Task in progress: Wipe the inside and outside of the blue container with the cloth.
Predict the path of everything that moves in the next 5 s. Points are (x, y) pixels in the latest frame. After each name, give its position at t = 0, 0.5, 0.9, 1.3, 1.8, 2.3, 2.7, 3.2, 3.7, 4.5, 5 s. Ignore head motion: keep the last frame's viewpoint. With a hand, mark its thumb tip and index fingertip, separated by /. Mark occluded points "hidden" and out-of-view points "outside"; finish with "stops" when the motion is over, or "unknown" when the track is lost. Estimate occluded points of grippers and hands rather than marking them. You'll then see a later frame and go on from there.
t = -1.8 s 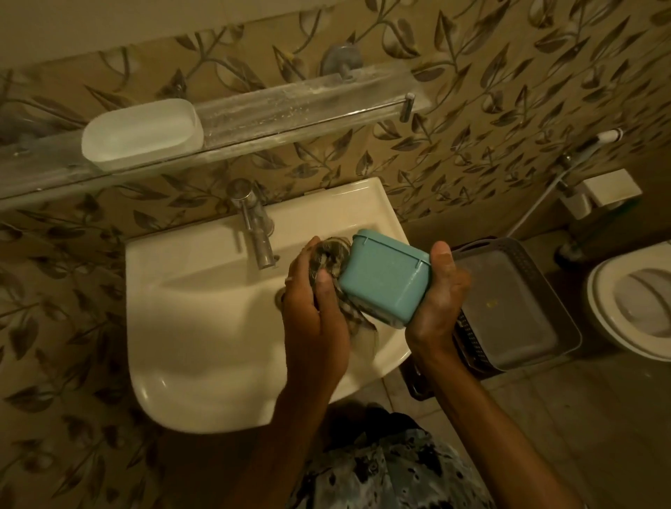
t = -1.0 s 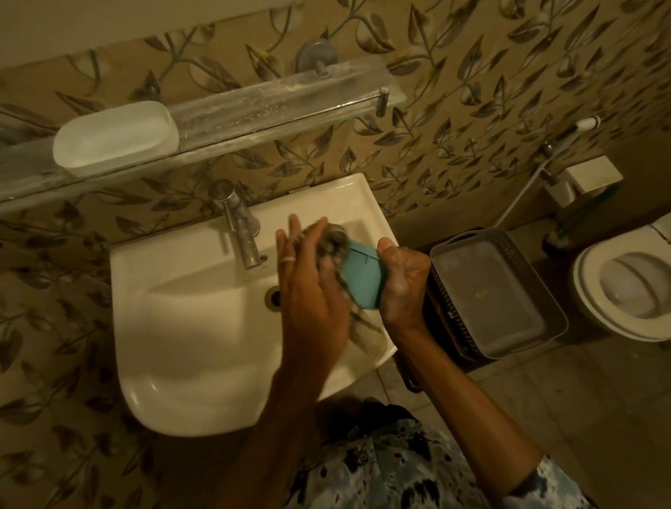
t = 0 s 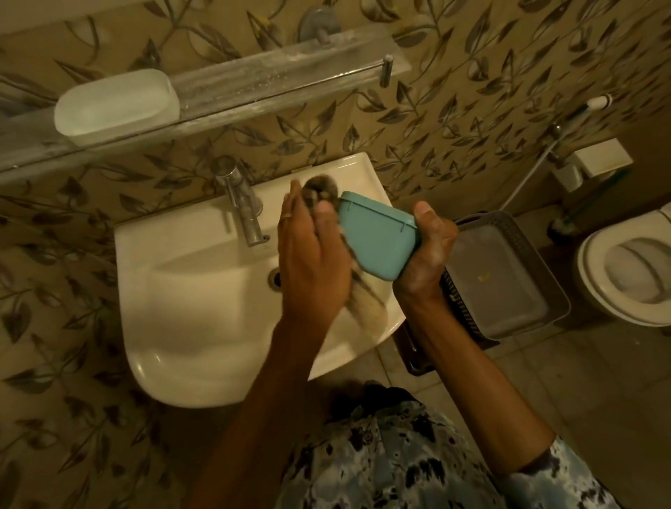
blue plastic container: (377, 235) (365, 254) (388, 235) (373, 248) (405, 260) (392, 286) (367, 285) (396, 246) (362, 221) (347, 220) (375, 264)
checkered cloth: (338, 236) (318, 245) (248, 254) (328, 263) (357, 250) (342, 262) (357, 256) (252, 237) (337, 260) (328, 257) (338, 253)
left hand: (327, 203)/(321, 182) (334, 232)/(320, 205) (231, 235)/(231, 215) (397, 258)/(387, 216) (396, 256)/(397, 215) (351, 270)/(366, 240) (352, 271)/(361, 231) (237, 215)/(240, 190) (402, 272)/(412, 221) (398, 271)/(413, 225) (325, 255)/(327, 206)
right hand: (416, 199)/(396, 241) (369, 234)/(362, 245) (440, 225)/(429, 236) (411, 221)/(394, 242) (425, 225)/(413, 258) (433, 229)/(432, 272) (380, 238)/(371, 260) (429, 220)/(410, 231) (390, 250)/(385, 240) (389, 245)/(382, 243) (410, 231)/(386, 259)

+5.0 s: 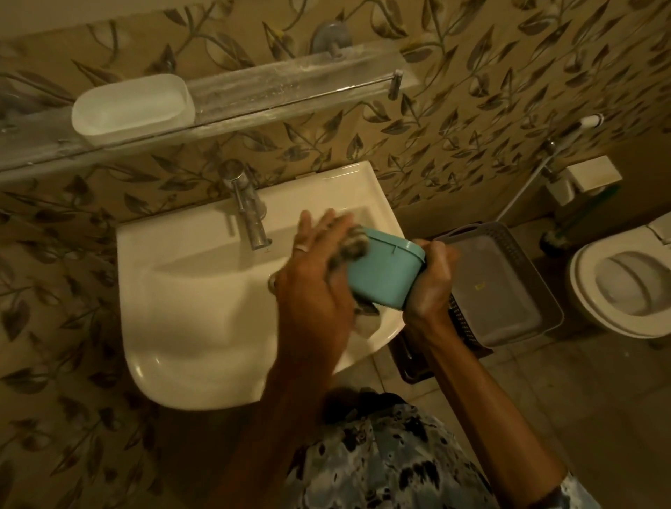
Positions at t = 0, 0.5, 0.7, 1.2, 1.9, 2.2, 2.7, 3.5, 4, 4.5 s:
blue plastic container: (383, 270) (387, 266) (375, 257) (379, 246) (388, 246) (390, 257) (380, 245) (391, 249) (390, 252) (390, 266)
checkered cloth: (348, 257) (284, 257) (261, 252) (361, 263) (375, 288) (372, 268) (375, 286) (369, 251) (365, 242) (377, 226)
left hand: (335, 259)/(339, 212) (259, 227)/(264, 208) (245, 228)/(252, 205) (373, 284)/(391, 241) (408, 306)/(420, 270) (368, 285)/(379, 240) (393, 306)/(410, 268) (360, 246)/(370, 196) (366, 228)/(369, 183) (373, 222)/(393, 187)
right hand: (417, 238)/(394, 264) (441, 222)/(389, 239) (419, 227)/(372, 240) (422, 215)/(376, 225) (429, 218)/(386, 230) (436, 218)/(391, 224) (426, 212)/(380, 227) (427, 210)/(382, 216) (418, 216)/(378, 220) (412, 222)/(381, 232)

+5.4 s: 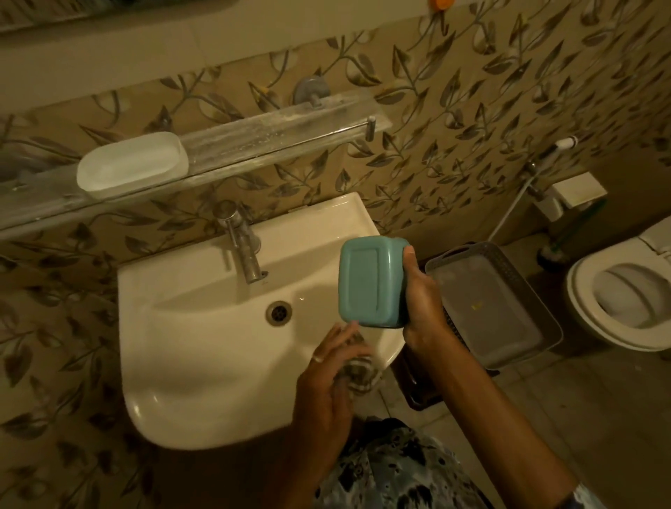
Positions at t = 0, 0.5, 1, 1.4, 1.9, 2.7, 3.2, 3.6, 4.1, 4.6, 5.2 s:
blue plastic container: (373, 281) (320, 305) (347, 330) (351, 310) (348, 306) (346, 289) (343, 295) (366, 313) (367, 304) (369, 298) (379, 307)
checkered cloth: (358, 369) (298, 373) (279, 357) (304, 303) (373, 329) (346, 290) (349, 301) (352, 305) (364, 326) (407, 323) (336, 338)
left hand: (344, 359)/(375, 347) (300, 326)/(289, 304) (304, 321)/(282, 293) (329, 309)/(312, 279) (374, 330)/(371, 318) (350, 293)/(342, 278) (360, 296)/(359, 289) (367, 313)/(361, 286) (392, 329)/(399, 312) (420, 322)/(419, 310) (393, 345)/(414, 320)
right hand: (403, 247)/(379, 263) (327, 349)/(321, 344) (384, 306)/(345, 306) (379, 309)/(356, 278) (385, 318)/(368, 282) (376, 311)/(368, 265) (366, 306)/(359, 276) (383, 308)/(373, 288) (405, 295)/(384, 286) (429, 288)/(382, 293) (423, 278)/(391, 287)

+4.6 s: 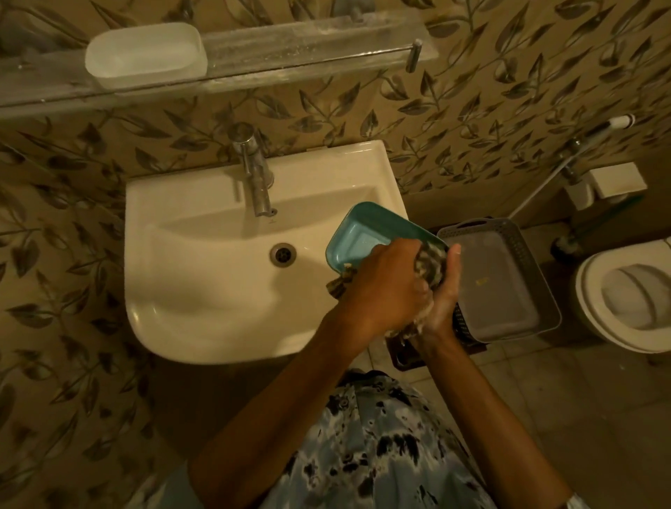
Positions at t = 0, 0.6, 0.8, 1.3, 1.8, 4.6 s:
blue plastic container: (380, 245) (387, 256) (377, 256) (385, 272) (382, 252) (412, 279)
checkered cloth: (414, 273) (339, 277) (344, 281) (357, 316) (341, 279) (375, 279)
left hand: (429, 273)/(430, 262) (397, 292)/(422, 272) (418, 259)/(420, 259) (367, 305)/(392, 291) (403, 287)/(428, 271) (400, 324)/(415, 297)
right hand: (444, 241)/(394, 242) (440, 230)/(403, 239) (436, 238)/(400, 242) (431, 235)/(392, 244) (438, 232)/(408, 243) (421, 256)/(378, 255)

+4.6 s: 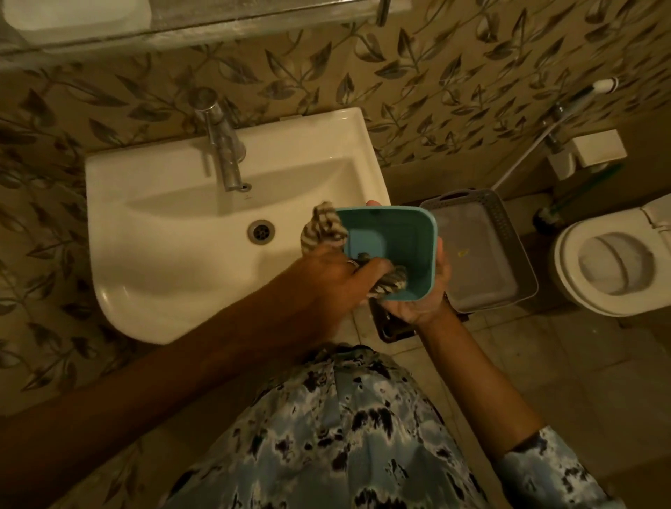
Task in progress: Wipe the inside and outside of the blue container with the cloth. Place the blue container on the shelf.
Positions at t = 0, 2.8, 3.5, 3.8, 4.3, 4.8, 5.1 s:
blue plastic container: (386, 252) (339, 212) (340, 203) (330, 186) (245, 85) outside outside
checkered cloth: (341, 252) (259, 210) (164, 138) (116, 108) stops
left hand: (370, 297)/(387, 270) (266, 235)/(310, 218) (209, 189)/(209, 155) (224, 185)/(226, 163) (219, 109)/(138, 41) outside outside
right hand: (394, 228)/(351, 229) (369, 195)/(331, 195) (377, 185)/(327, 179) (367, 169)/(312, 172) (310, 69)/(307, 64) outside outside

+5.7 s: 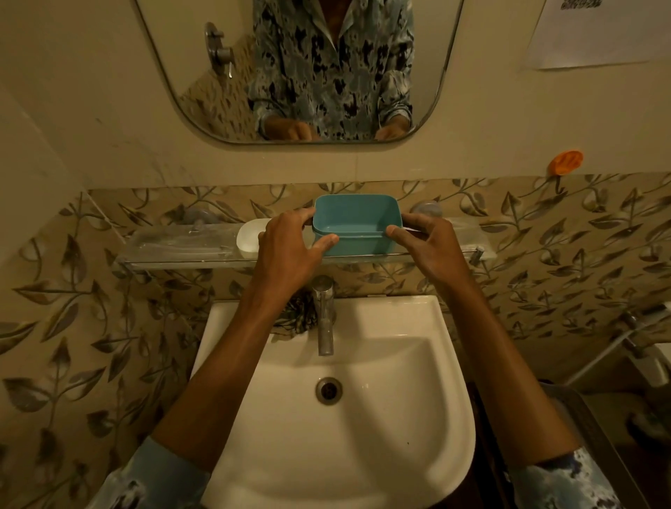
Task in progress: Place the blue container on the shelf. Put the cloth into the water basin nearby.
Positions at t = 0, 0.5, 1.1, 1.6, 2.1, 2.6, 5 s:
checkered cloth: (296, 314) (296, 314) (287, 302) (288, 350) (427, 458) outside (607, 475)
left hand: (337, 234)/(325, 206) (288, 336)/(290, 337) (298, 307)/(298, 306) (281, 313)/(283, 322) (339, 316)/(350, 324) (484, 378)/(503, 384) outside
right hand: (391, 227)/(392, 208) (409, 327)/(413, 310) (387, 433)/(389, 422) (325, 397)/(327, 367) (374, 389)/(365, 366) (551, 363)/(582, 411) outside

